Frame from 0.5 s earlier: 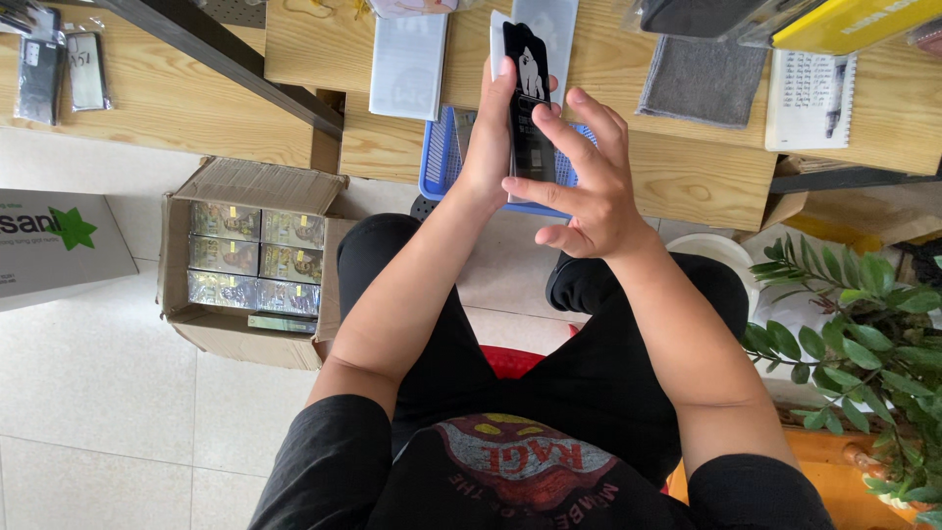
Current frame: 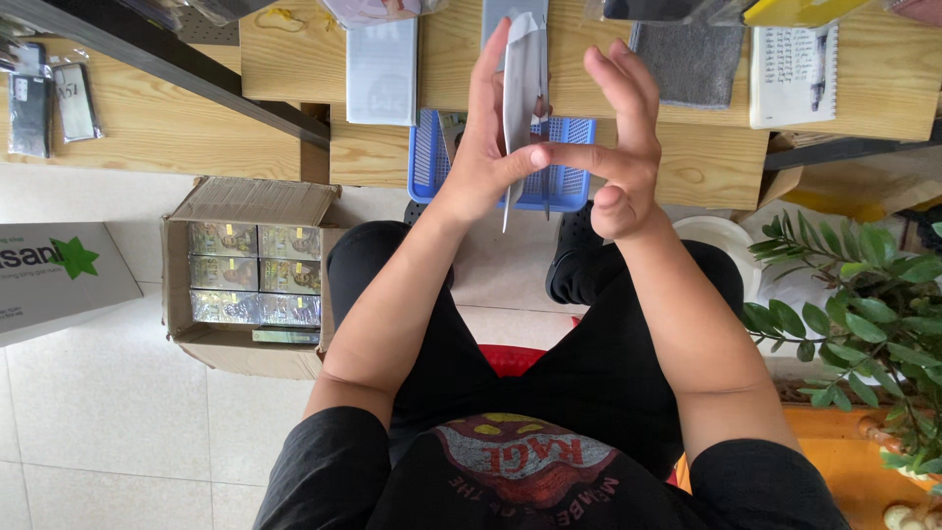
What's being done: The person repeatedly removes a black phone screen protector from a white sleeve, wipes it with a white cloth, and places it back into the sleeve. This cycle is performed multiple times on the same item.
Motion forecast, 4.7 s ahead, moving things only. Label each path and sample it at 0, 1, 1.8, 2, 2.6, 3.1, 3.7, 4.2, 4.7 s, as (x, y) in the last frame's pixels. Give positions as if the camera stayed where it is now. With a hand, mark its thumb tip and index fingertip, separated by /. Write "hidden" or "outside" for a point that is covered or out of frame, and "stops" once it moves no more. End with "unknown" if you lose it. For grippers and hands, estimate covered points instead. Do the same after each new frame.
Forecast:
black phone screen protector: (543, 125) (578, 142) (589, 124) (614, 115) (627, 117) (603, 116) (544, 153) (606, 116) (541, 161)
white sleeve: (517, 110) (546, 141) (559, 122) (542, 126) (488, 110) (518, 111) (458, 79) (549, 119) (483, 87)
left hand: (543, 154)/(500, 27) (584, 208)/(562, 59) (579, 197)/(553, 54) (585, 181)/(535, 41) (521, 107)/(483, 38) (539, 122)/(529, 50) (502, 95)/(438, 32) (572, 152)/(534, 80) (550, 109)/(453, 49)
right hand: (613, 197)/(532, 151) (580, 138)/(596, 59) (626, 89)/(585, 43) (690, 76)/(623, 16) (722, 63)/(633, 18) (691, 58)/(603, 25) (600, 97)/(527, 70) (687, 60)/(608, 26) (588, 116)/(525, 83)

